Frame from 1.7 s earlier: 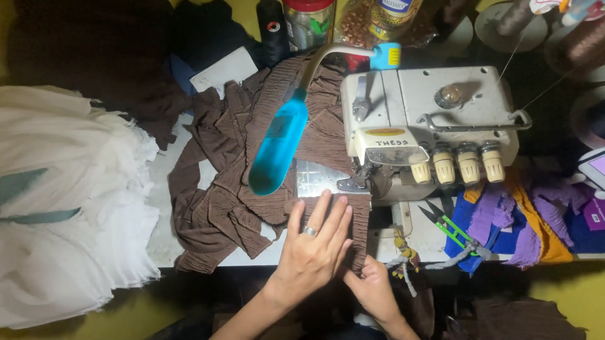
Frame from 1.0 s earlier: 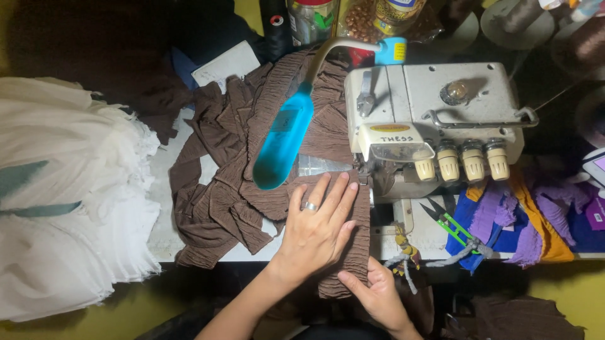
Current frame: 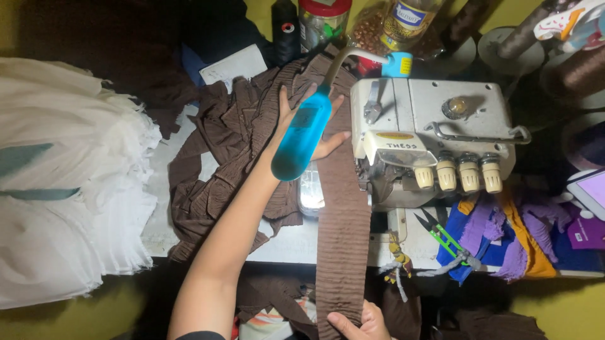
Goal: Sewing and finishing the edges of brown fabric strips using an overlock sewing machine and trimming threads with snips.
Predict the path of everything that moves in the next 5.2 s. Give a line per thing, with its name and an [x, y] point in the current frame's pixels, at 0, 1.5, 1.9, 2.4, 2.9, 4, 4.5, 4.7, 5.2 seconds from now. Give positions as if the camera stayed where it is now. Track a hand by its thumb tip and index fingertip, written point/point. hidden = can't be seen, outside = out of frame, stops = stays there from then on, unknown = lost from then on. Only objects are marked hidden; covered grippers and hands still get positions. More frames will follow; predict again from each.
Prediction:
brown ribbed fabric strip: [343, 217] [345, 220] [345, 224] [345, 194] [344, 184] [334, 165] [320, 187] [328, 181] [326, 198]
left hand: [346, 137]/[341, 98] [346, 199]/[343, 152] [350, 209]/[353, 195] [352, 236]/[356, 224] [350, 225]/[346, 186] [321, 176]/[336, 155] [341, 231]/[343, 199] [336, 219]/[342, 190] [308, 230]/[299, 235]
right hand: [333, 310]/[330, 291] [333, 304]/[358, 272] [336, 294]/[356, 265] [343, 268]/[364, 238] [348, 238]/[357, 210] [359, 246]/[354, 226] [365, 219]/[366, 209] [365, 216]/[367, 199] [362, 234]/[346, 222]

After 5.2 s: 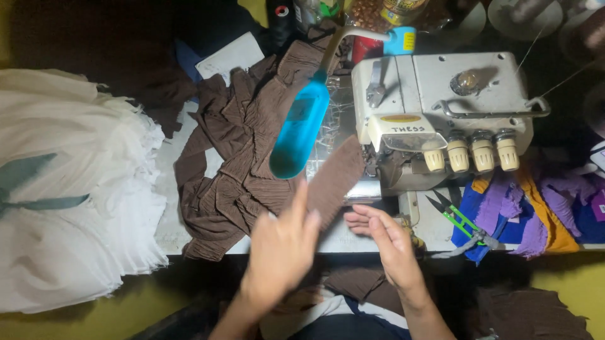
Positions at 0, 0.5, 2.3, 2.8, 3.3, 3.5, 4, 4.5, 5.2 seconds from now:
brown ribbed fabric strip: [331, 184] [341, 216] [359, 212] [358, 213] [354, 208] [353, 207] [357, 191] [351, 207] [338, 167]
left hand: [315, 218]/[306, 224] [352, 182]/[354, 153] [344, 127]/[336, 96] [365, 228]/[366, 185] [360, 167]/[353, 121] [348, 146]/[353, 126] [361, 224]/[362, 204] [361, 176]/[354, 140] [346, 96]/[333, 93]
right hand: [370, 219]/[354, 208] [322, 242]/[323, 232] unknown

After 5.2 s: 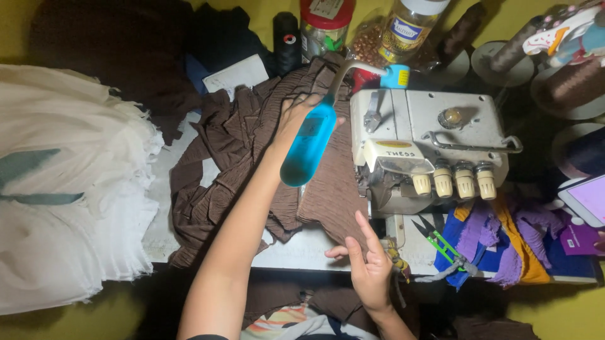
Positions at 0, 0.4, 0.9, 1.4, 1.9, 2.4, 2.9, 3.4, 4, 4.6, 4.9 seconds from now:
green thread snips: [439, 242] [439, 242] [439, 242] [439, 242] [436, 238] [446, 250] [398, 250] [446, 236] stops
brown ribbed fabric strip: [333, 184] [330, 170] [311, 159] stops
brown ribbed fabric strip: hidden hidden hidden [336, 302] [348, 309] [363, 280] [358, 259] [354, 238] [358, 222] [353, 231] [345, 239]
left hand: [345, 120]/[333, 116] [319, 88]/[318, 85] [261, 98]/[254, 84] [307, 298]/[312, 296] [282, 311]/[291, 302] [344, 265]/[358, 215] [343, 240]/[358, 211] [373, 197]/[353, 197] [361, 260]/[338, 253] [329, 219]/[361, 216] [346, 221]/[345, 197]
right hand: [349, 240]/[360, 211] [345, 223]/[351, 196] [343, 256]/[336, 236] [379, 289]/[373, 280] [447, 248]/[449, 240] [441, 249]/[453, 237] [400, 247]/[408, 237] [360, 256]/[388, 221] [389, 195]/[391, 205] [403, 244]/[333, 251] [337, 279]/[330, 263]

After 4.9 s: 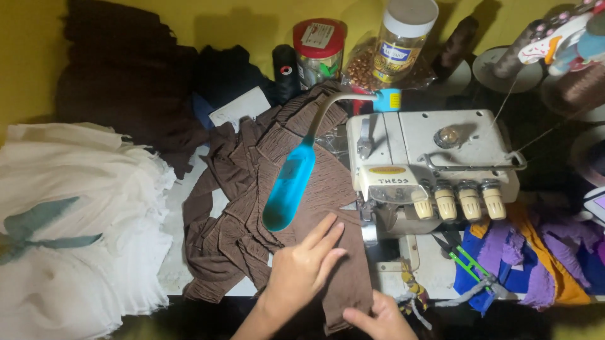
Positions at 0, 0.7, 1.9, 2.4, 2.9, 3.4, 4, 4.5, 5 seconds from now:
brown ribbed fabric strip: [346, 269] [357, 276] [351, 243] [350, 247] [349, 247] [349, 234] [352, 221] [345, 211] [343, 205]
left hand: [343, 252]/[340, 227] [331, 262]/[351, 232] [333, 155]/[323, 132] [332, 202]/[334, 192] [346, 221]/[337, 173] [339, 163]/[316, 122] [355, 268]/[350, 240] [355, 270]/[353, 231] [354, 233]/[346, 177]
right hand: [343, 310]/[336, 292] [357, 333]/[349, 318] [358, 331]/[356, 326] [348, 327]/[335, 324] [347, 335]/[339, 328] [351, 323]/[379, 289] [353, 299]/[364, 270] [356, 280]/[366, 252] [361, 258]/[361, 236]

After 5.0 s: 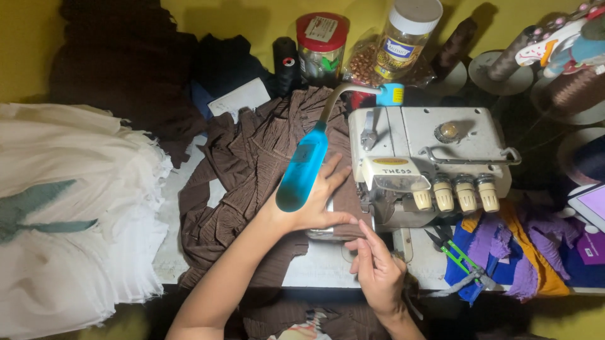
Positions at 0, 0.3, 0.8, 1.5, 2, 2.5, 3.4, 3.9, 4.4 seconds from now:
brown ribbed fabric strip: [345, 194] [340, 182] [332, 201] [331, 195] [331, 207] [326, 197] [364, 262] [358, 255] [350, 249]
left hand: [355, 221]/[348, 167] [351, 198]/[340, 147] [326, 204]/[302, 221] [309, 206]/[318, 204] [314, 236]/[330, 218] [305, 225]/[288, 223] [360, 235]/[351, 205] [345, 196]/[348, 173] [288, 260]/[290, 242]
right hand: [362, 245]/[362, 224] [360, 242]/[363, 220] [370, 250]/[371, 238] [366, 244]/[369, 225] [369, 244]/[366, 224] [375, 262]/[362, 254] unknown

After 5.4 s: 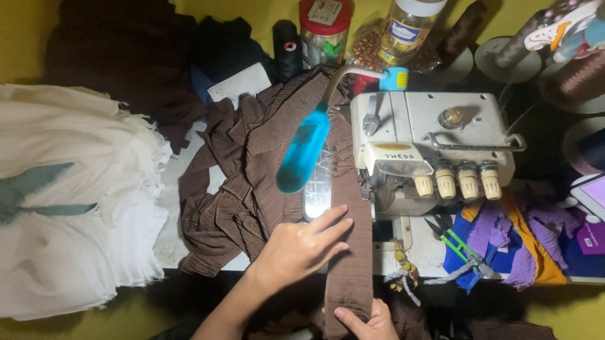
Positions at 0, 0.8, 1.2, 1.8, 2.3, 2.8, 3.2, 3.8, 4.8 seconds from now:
brown ribbed fabric strip: [351, 231] [353, 207] [350, 218] [338, 207] [321, 190] [269, 182] [286, 162] stops
brown ribbed fabric strip: hidden hidden hidden hidden hidden hidden [371, 279] [346, 207] [352, 238]
left hand: [349, 246]/[348, 223] [359, 246]/[353, 220] [359, 234]/[351, 200] [348, 173]/[340, 137] [299, 122]/[298, 112] [244, 138]/[255, 132] [336, 321]/[343, 292] [357, 235]/[358, 215] [348, 230]/[354, 206]
right hand: [337, 310]/[329, 307] [347, 283]/[382, 249] [344, 277]/[360, 248] [354, 247]/[363, 223] [352, 228]/[359, 203] [291, 233]/[306, 254] [401, 254]/[389, 249] [406, 222]/[407, 219] [330, 289]/[324, 277]

